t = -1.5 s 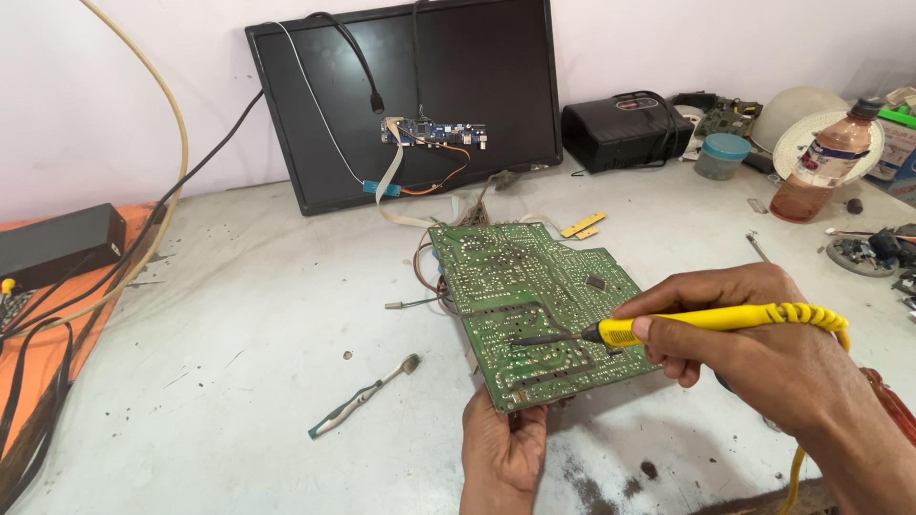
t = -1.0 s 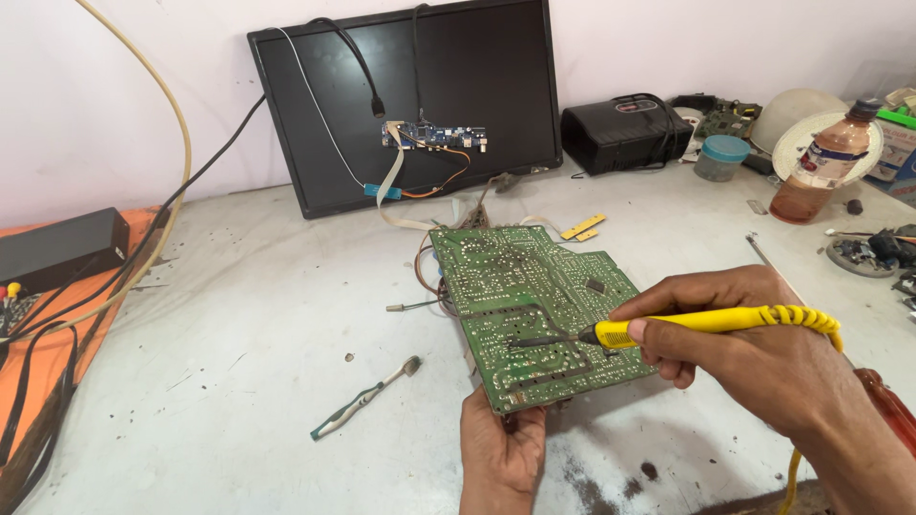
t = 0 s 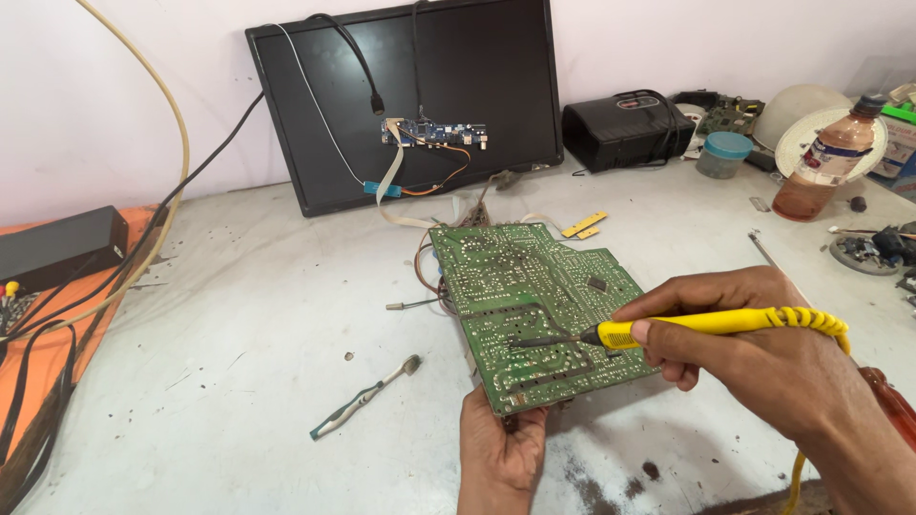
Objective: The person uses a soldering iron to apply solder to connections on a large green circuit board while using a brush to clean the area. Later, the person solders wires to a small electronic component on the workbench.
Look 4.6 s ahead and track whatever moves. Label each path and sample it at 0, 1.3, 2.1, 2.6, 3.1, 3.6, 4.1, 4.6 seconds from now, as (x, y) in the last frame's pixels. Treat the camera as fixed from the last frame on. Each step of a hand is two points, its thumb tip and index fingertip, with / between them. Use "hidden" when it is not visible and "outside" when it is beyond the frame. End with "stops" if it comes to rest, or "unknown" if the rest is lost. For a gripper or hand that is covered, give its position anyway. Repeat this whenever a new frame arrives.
yellow soldering iron: (673, 328) (674, 325) (674, 325) (677, 324) (763, 374) (799, 426) (866, 485) (886, 359)
large green circuit board: (537, 313) (536, 311) (537, 311) (537, 310) (556, 315) stops
small black electronic component: hidden hidden hidden hidden (430, 435) (440, 477) stops
left hand: (499, 373)/(516, 358) (495, 370)/(510, 365) (493, 368)/(510, 363) (486, 373)/(507, 363) (426, 426)/(430, 438) (416, 452)/(414, 457) (444, 503)/(444, 455) (443, 490)/(445, 452)
right hand: (639, 333)/(631, 321) (640, 329)/(635, 320) (639, 330)/(634, 319) (641, 329)/(635, 316) (772, 372)/(753, 351) (821, 429)/(795, 411) (837, 433)/(815, 423) (840, 349)/(850, 338)

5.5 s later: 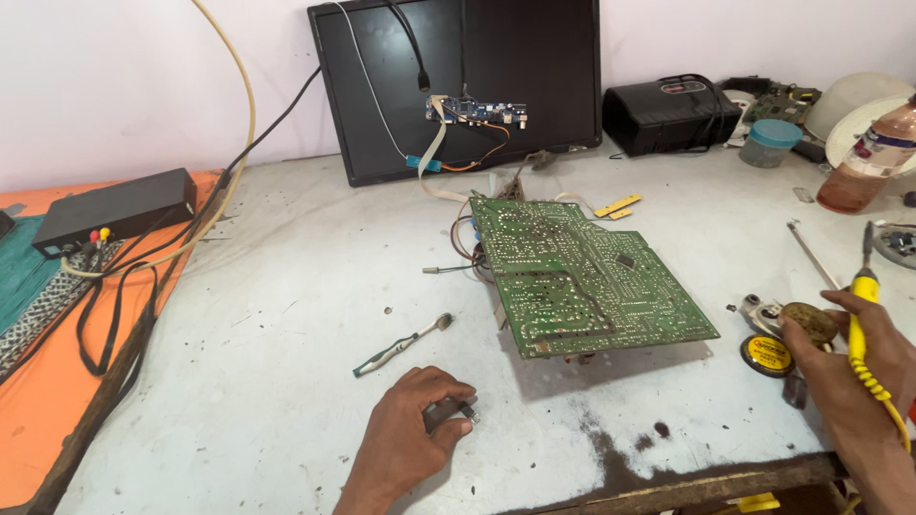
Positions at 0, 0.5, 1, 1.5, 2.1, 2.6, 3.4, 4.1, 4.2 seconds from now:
yellow soldering iron: (862, 315) (839, 316) (882, 324) (890, 324) (895, 326) (826, 358) outside outside outside
small black electronic component: (467, 411) (470, 413) hidden hidden hidden (484, 415) (494, 427) stops
left hand: (467, 431)/(473, 393) (466, 423)/(465, 407) (751, 304)/(758, 295) (761, 292)/(756, 302) (767, 299)/(776, 295) (485, 413)/(482, 406) (498, 438)/(486, 424) (499, 438)/(490, 431) (499, 438)/(491, 432)
right hand: (789, 326)/(833, 303) (757, 341)/(810, 302) (871, 313)/(892, 292) (882, 312)/(899, 290) (888, 319)/(904, 301) (817, 360)/(808, 339) outside outside outside

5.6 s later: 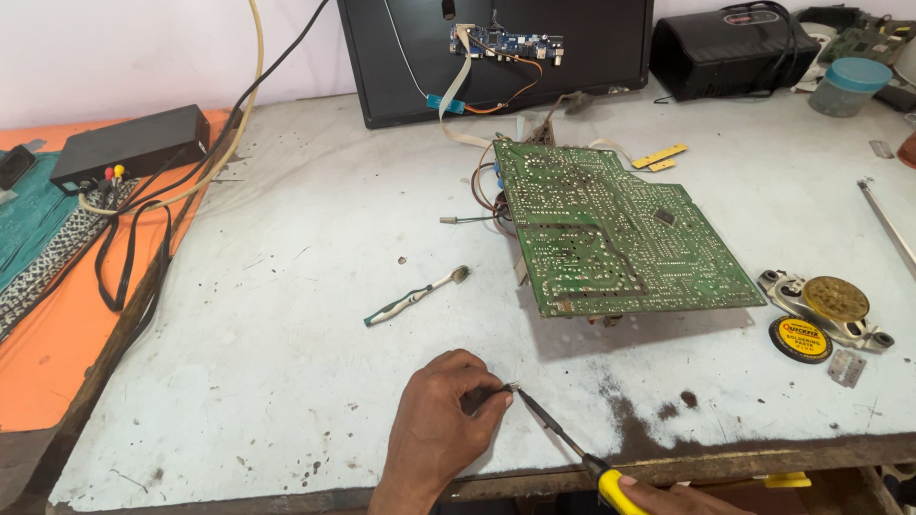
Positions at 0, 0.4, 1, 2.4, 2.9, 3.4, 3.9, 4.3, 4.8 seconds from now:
yellow soldering iron: (617, 489) (622, 488) (622, 489) (564, 384) (549, 384) (548, 383) (549, 381) (553, 376) (518, 346)
small black electronic component: (505, 388) (506, 389) (505, 389) (467, 293) (465, 294) (466, 295) (467, 294) (466, 291) (439, 266)
green and white toothbrush: (417, 295) (417, 295) (417, 295) (417, 295) (417, 295) (417, 295) (417, 295) (417, 295) (383, 281)
left hand: (509, 398)/(501, 393) (507, 400)/(501, 393) (507, 400)/(499, 394) (469, 300)/(462, 292) (466, 300)/(460, 294) (466, 301)/(462, 295) (468, 300)/(461, 293) (468, 298)/(463, 291) (439, 271)/(432, 269)
right hand: (637, 492)/(637, 512) (640, 491)/(635, 488) (641, 491)/(635, 500) (562, 375)/(563, 354) (543, 379)/(545, 356) (541, 377)/(543, 354) (542, 377)/(545, 354) (546, 373)/(549, 351) (509, 343)/(513, 320)

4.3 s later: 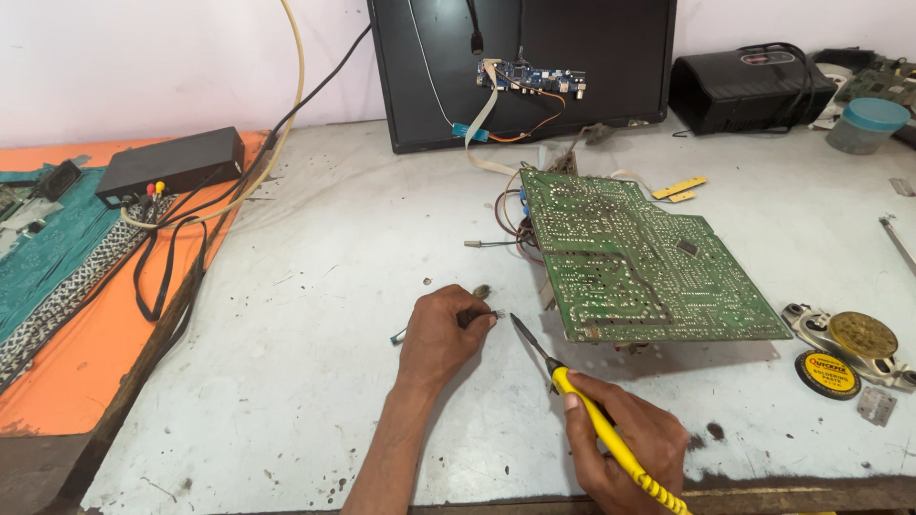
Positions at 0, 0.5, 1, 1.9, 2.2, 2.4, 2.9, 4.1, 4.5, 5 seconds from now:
yellow soldering iron: (580, 402) (545, 370) (508, 336) (497, 341) (496, 342) (498, 342) (500, 342) (495, 347) (500, 345) (510, 355)
small black electronic component: (491, 313) (464, 288) (442, 272) (441, 273) (441, 274) stops
green and white toothbrush: (439, 313) (409, 300) (389, 251) stops
left hand: (492, 320)/(488, 313) (463, 292)/(457, 290) (442, 278)/(437, 276) stops
right hand: (573, 398)/(576, 376) (535, 367)/(540, 344) (496, 333)/(498, 311) (484, 339)/(487, 315) (482, 340)/(485, 316) (483, 341)/(486, 318) (485, 340)/(489, 317) (481, 343)/(484, 317) (485, 340)/(488, 317) (496, 359)/(495, 327)

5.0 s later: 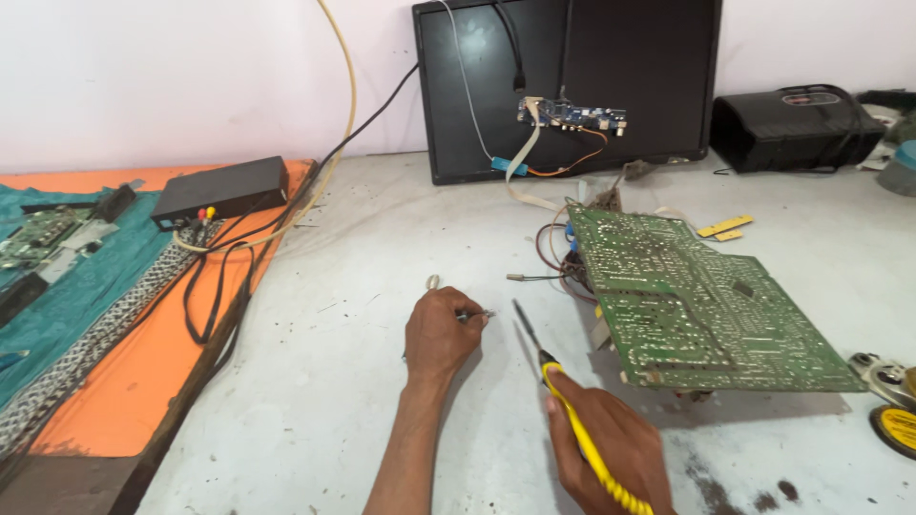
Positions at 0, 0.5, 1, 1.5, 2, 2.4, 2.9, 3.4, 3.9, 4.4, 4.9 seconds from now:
yellow soldering iron: (565, 401) (552, 414) (555, 394) (547, 397) stops
right hand: (550, 403)/(550, 370) (545, 465)/(532, 401) (543, 411)/(536, 369) (535, 414)/(524, 369) (530, 414)/(522, 370) stops

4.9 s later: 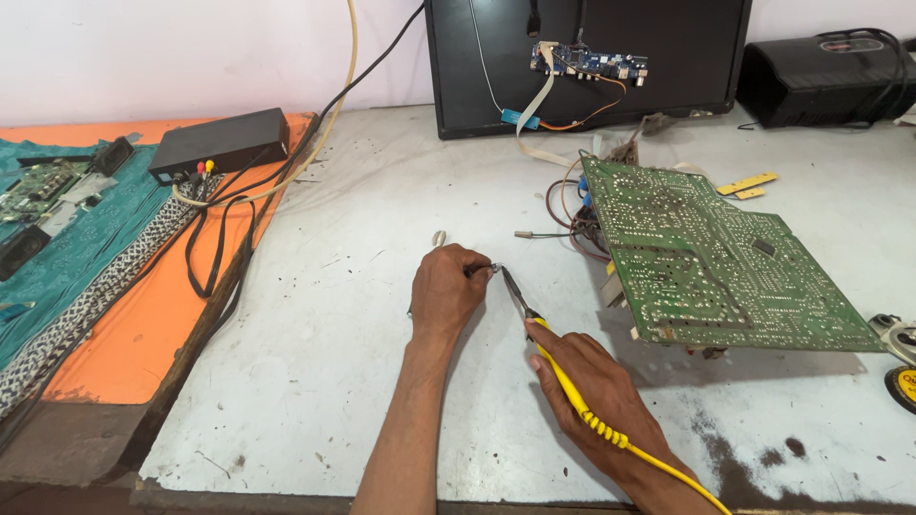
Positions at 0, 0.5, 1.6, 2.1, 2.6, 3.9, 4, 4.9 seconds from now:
right hand: (534, 364)/(532, 322) (536, 365)/(534, 323) (539, 362)/(539, 324) (544, 361)/(542, 321) (540, 364)/(537, 320) (549, 356)/(547, 317) stops

